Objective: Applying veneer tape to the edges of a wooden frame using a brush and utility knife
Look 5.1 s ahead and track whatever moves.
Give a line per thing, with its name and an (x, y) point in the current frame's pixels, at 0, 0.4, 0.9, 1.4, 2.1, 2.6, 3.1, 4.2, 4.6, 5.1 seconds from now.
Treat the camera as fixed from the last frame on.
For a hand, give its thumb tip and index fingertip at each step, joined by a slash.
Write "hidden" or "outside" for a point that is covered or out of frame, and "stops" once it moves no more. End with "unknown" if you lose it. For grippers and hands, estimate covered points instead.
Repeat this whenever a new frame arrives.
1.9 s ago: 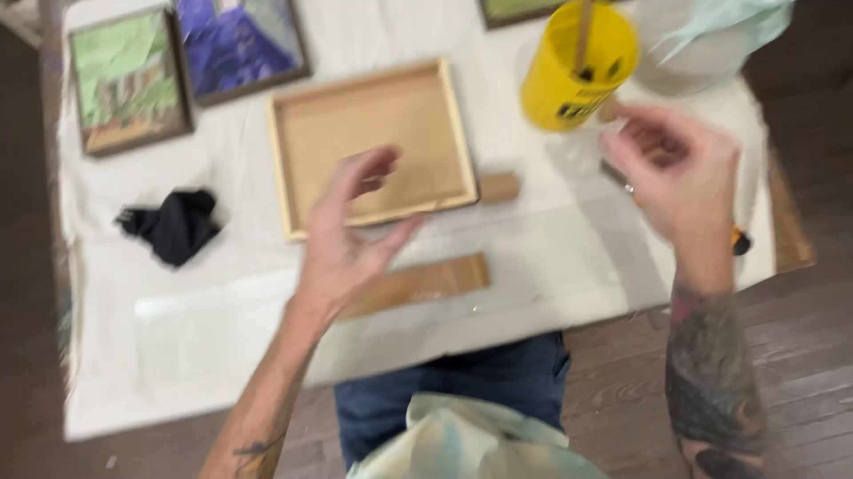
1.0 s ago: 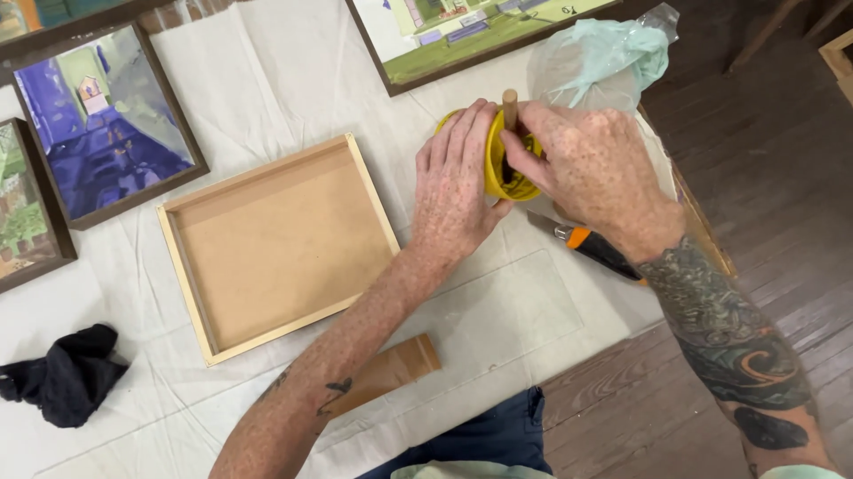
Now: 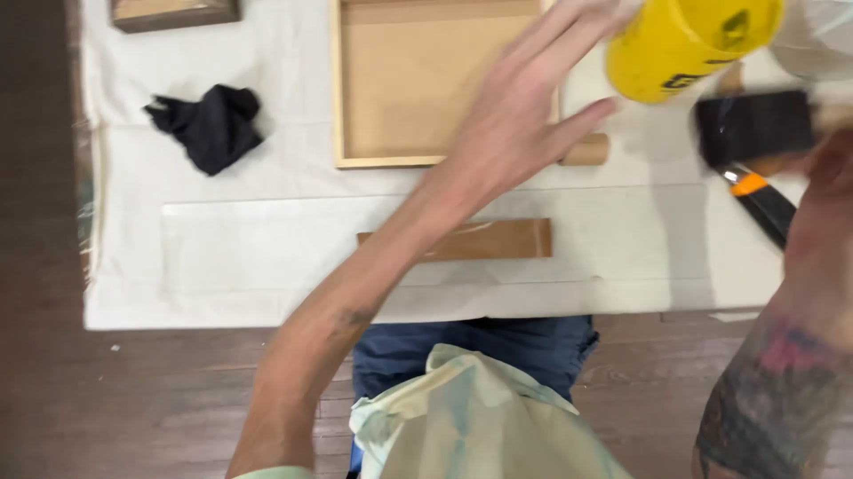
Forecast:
black foam brush with wooden handle: (806, 122) (467, 237) (436, 232) (430, 236) (538, 238) (636, 234) (474, 243) (564, 231) (674, 217) (376, 243)
brown tape strip: (467, 241) (415, 239) (454, 237) (451, 235) (445, 234) (443, 238) (425, 238) (443, 236) (448, 240) (406, 234)
left hand: (610, 109)/(604, 25) (367, 256)/(373, 242) (375, 245)/(376, 235) (375, 245)/(375, 238) (375, 248)/(374, 237) (367, 247)/(367, 240) (366, 246)/(365, 239) (370, 251)/(369, 239) (396, 271)/(390, 258) (524, 298)/(484, 255)
right hand: outside/(775, 163) (480, 240)/(493, 225) (447, 230)/(455, 222) (442, 235)/(450, 226) (545, 238)/(560, 232) (643, 227)/(665, 215) (481, 250)/(484, 235) (567, 234)/(580, 221) (672, 202)/(690, 193) (388, 241)/(399, 223)

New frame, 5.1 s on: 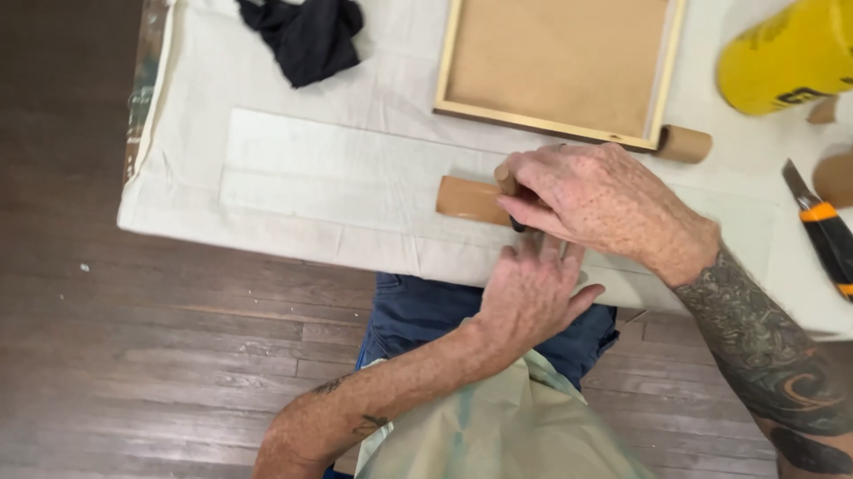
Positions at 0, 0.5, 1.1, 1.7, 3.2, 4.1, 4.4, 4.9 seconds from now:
black foam brush with wooden handle: (510, 197) (396, 188) (416, 186) (426, 200) outside outside stops
brown tape strip: (486, 202) (484, 218) (506, 217) (510, 224) (551, 211) (587, 191) (579, 169) (566, 135)
left hand: (601, 287)/(570, 238) (602, 293)/(568, 236) (596, 292)/(569, 224) (595, 291)/(570, 230) (559, 238)/(580, 216) (575, 213)/(575, 166) (568, 197)/(554, 139) (514, 161)/(490, 87)
right hand: (505, 200)/(521, 184) (410, 195)/(420, 181) (420, 191)/(434, 172) (426, 205)/(447, 187) outside (677, 244)/(713, 200) (632, 216)/(663, 195) (637, 119)/(663, 132)

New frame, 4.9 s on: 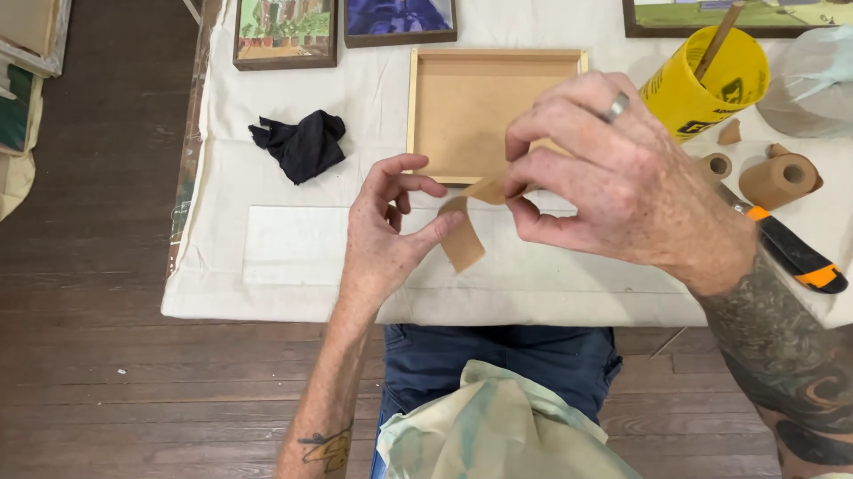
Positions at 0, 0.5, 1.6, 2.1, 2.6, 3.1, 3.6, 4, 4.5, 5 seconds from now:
brown tape strip: (482, 192) (501, 149) (501, 174) stops
left hand: (455, 216)/(424, 167) (451, 222)/(430, 181) (434, 173)/(435, 135) stops
right hand: (506, 175)/(520, 181) (550, 133)/(566, 125) (571, 181)/(579, 174) (571, 180)/(582, 177) (573, 183)/(579, 177) (571, 184)/(579, 179) (573, 189)/(579, 177) (591, 184)/(591, 156) (583, 189)/(609, 173) (582, 191)/(608, 174)

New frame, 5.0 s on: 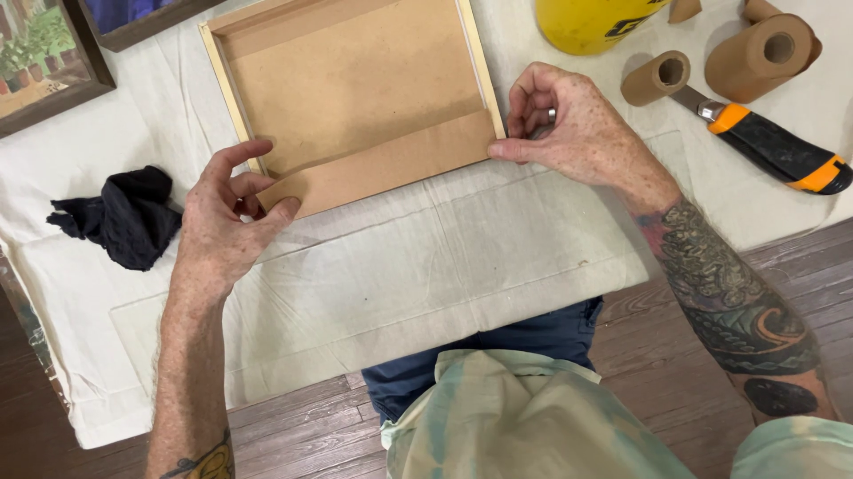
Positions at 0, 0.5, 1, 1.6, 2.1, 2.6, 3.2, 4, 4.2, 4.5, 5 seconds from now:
brown tape strip: (377, 164) (377, 163) (376, 165) (405, 160) (401, 162) (399, 164) (400, 166) (390, 171) stops
left hand: (290, 205)/(274, 148) (290, 204)/(275, 149) (293, 201)/(272, 153) (292, 208)/(274, 152) (288, 207)/(274, 152) (291, 206)/(274, 152) (291, 210)/(273, 152) (273, 211)/(240, 150) (274, 213)/(235, 159) (260, 219)/(258, 229) (263, 222)/(268, 218)
right hand: (490, 153)/(516, 121) (492, 152)/(516, 123) (495, 149)/(522, 120) (516, 142)/(545, 108) (512, 142)/(536, 113) (510, 145)/(534, 112) (507, 145)/(533, 112) (503, 146)/(536, 122) stops

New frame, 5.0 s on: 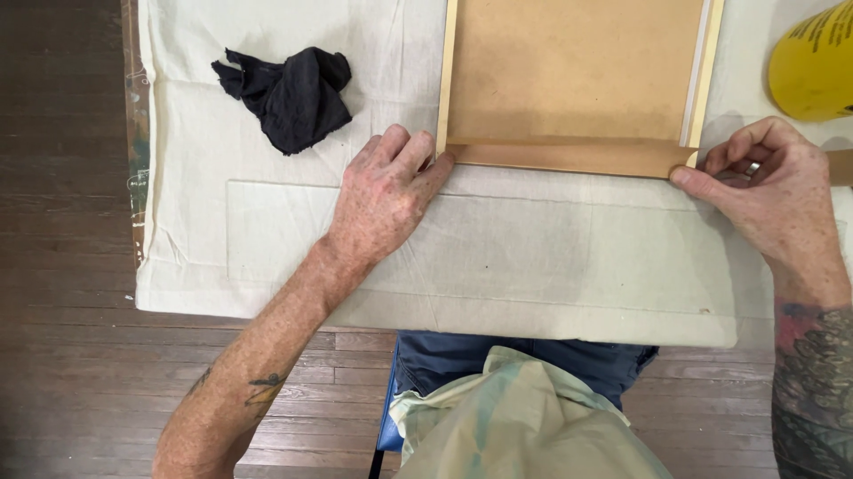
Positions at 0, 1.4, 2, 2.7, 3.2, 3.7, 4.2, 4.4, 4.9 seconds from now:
brown tape strip: (569, 157) (560, 154) (571, 161) (571, 161) (571, 161) (571, 161) (571, 161) (571, 161) (576, 174)
left hand: (433, 155)/(442, 152) (474, 200)/(471, 160) (420, 359)/(427, 344) (460, 352)/(459, 330) (399, 471)/(451, 317) outside/(559, 370) (460, 192)/(434, 152) (480, 184)/(457, 157) (538, 235)/(542, 176)
right hand: (678, 176)/(729, 161) (552, 227)/(546, 188) (758, 361)/(738, 335) (665, 396)/(615, 398) outside/(458, 423) outside/(631, 350) (680, 213)/(747, 153) (692, 202)/(755, 147) (563, 238)/(558, 192)

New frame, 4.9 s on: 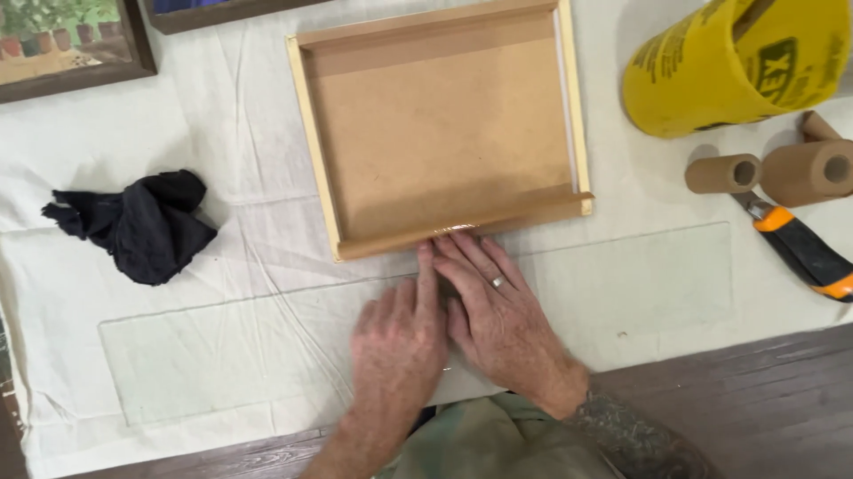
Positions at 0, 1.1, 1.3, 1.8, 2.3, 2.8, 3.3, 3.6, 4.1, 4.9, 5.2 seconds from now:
brown tape strip: (464, 228) (460, 225) (457, 227) (453, 228) (444, 224) (455, 222) (455, 220) (459, 215) (451, 231) (458, 236) (442, 235)
left hand: (437, 300)/(422, 247) (356, 288)/(336, 260) (343, 277)/(332, 262) (339, 266)/(332, 261) (335, 259)/(327, 264) (335, 266)/(328, 259) (339, 268)/(322, 254) (339, 266)/(340, 258) (340, 268)/(342, 260) (355, 259)/(345, 263) (349, 259)/(337, 262)
right hand: (461, 300)/(443, 257) (562, 241)/(562, 214) (563, 227)/(560, 211) (539, 226)/(537, 212) (428, 253)/(424, 231) (383, 263)/(370, 254) (373, 269)/(357, 252) (384, 261)/(375, 249) (470, 254)/(476, 236) (526, 253)/(529, 228) (452, 253)/(462, 242)

